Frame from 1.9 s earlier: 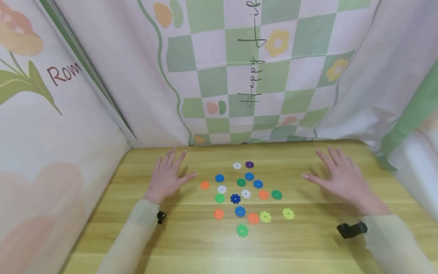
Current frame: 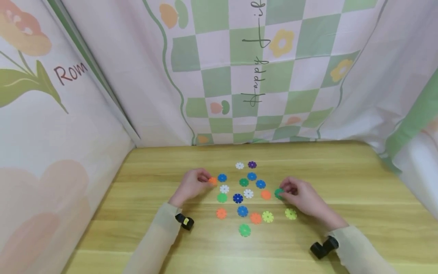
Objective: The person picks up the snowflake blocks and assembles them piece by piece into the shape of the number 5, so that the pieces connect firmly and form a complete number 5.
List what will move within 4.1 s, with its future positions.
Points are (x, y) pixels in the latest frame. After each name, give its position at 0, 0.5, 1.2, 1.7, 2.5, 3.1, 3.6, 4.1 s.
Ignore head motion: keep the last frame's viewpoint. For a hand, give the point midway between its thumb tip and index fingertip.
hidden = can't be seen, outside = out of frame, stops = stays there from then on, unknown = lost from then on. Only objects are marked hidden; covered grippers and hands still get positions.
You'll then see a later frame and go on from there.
orange snowflake block: (213, 181) (225, 179) (242, 185) (244, 189) (245, 192) (244, 192) (249, 189) (253, 188)
dark green snowflake block: (279, 193) (277, 182) (261, 184) (256, 186) (253, 190) (253, 192) (259, 189) (262, 189)
left hand: (222, 181) (233, 181) (250, 187) (252, 190) (253, 194) (253, 194) (245, 189) (234, 193)
right hand: (288, 190) (286, 181) (272, 181) (268, 184) (266, 188) (259, 193) (265, 192) (269, 191)

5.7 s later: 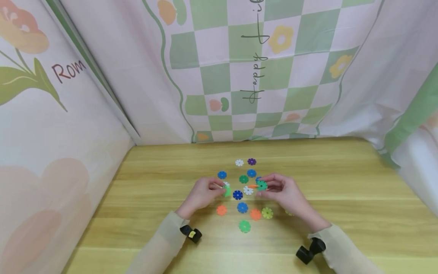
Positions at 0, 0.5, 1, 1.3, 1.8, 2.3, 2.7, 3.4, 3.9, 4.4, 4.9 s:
light green snowflake block: (227, 191) (234, 189) (239, 190) (241, 190) (242, 191) (242, 194) (244, 195) (245, 191) (249, 188) stops
left hand: (235, 188) (242, 187) (248, 187) (249, 188) (250, 189) (250, 191) (252, 192) (248, 187) (232, 202) (230, 209) (231, 210)
right hand: (268, 188) (267, 188) (265, 189) (265, 190) (263, 191) (261, 194) (261, 195) (263, 191) (268, 190) stops

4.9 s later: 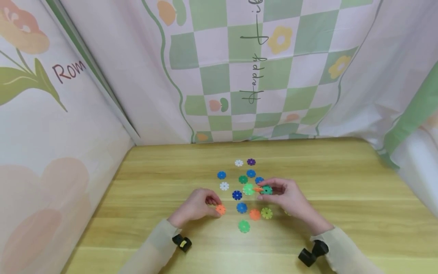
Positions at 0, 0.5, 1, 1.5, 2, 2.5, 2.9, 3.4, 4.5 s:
light green snowflake block: (249, 189) (250, 189) (250, 188) (248, 190) (247, 192) (249, 193) (250, 195) stops
orange snowflake block: (220, 209) (222, 206) (229, 194) (233, 189) (236, 191) (240, 193) (241, 194) (240, 196) (240, 198)
left hand: (230, 210) (231, 206) (237, 194) (244, 191) (247, 192) (249, 195) (249, 197) stops
right hand: (268, 191) (269, 190) (269, 190) (267, 191) (264, 193) (263, 193) (262, 197) (261, 199) (259, 200)

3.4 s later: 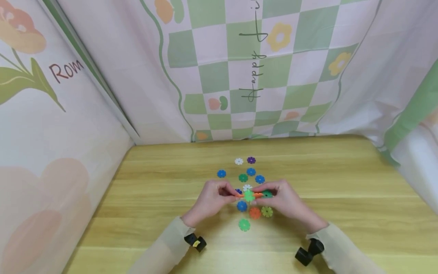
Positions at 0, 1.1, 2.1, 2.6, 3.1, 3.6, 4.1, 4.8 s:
orange snowflake block: (258, 195) (256, 196) (267, 190) stops
dark green snowflake block: (268, 194) (266, 195) (276, 190) (276, 191) (275, 191) (276, 192) (276, 192) (279, 190)
light green snowflake block: (249, 196) (248, 197) (258, 191) stops
orange snowflake block: (240, 196) (240, 197) (249, 190) stops
blue snowflake block: (222, 174) (222, 174) (222, 174) (222, 174) (222, 173) (222, 174) (223, 176) (231, 184)
left hand: (248, 198) (248, 199) (235, 178) (233, 171) (233, 174) (232, 174) (233, 177) (240, 181)
right hand: (261, 198) (259, 199) (267, 192) stops

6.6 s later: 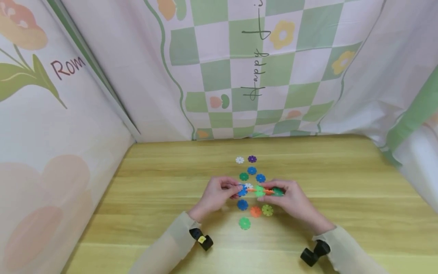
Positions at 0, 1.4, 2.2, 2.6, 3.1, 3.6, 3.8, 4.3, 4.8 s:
right hand: (268, 192) (266, 191) (265, 193) (263, 192) (262, 192) (263, 191) (263, 189) (261, 190) (259, 192)

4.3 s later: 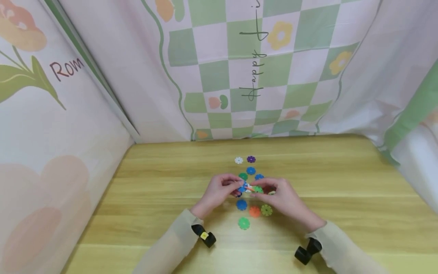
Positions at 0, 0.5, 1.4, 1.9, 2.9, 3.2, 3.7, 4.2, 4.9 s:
orange snowflake block: hidden hidden hidden hidden hidden (264, 205) (257, 210) (260, 213) (259, 217)
dark green snowflake block: hidden hidden hidden hidden (272, 209) (269, 213) (258, 220) (262, 223) (261, 226)
light green snowflake block: (258, 190) (260, 192) (265, 190) (264, 190) (259, 195) (258, 197) (255, 200) (257, 203) (257, 206)
orange snowflake block: (250, 188) (252, 191) (257, 188) (257, 188) (254, 189) (254, 188) (252, 192) (255, 194) (255, 197)
white snowflake block: hidden hidden (225, 185) (228, 187) (241, 186) (241, 185) (241, 185) (243, 188) (244, 191)
left hand: (252, 182) (254, 183) (235, 185) (238, 187) (249, 187) (249, 187) (251, 187) (252, 189) (250, 192)

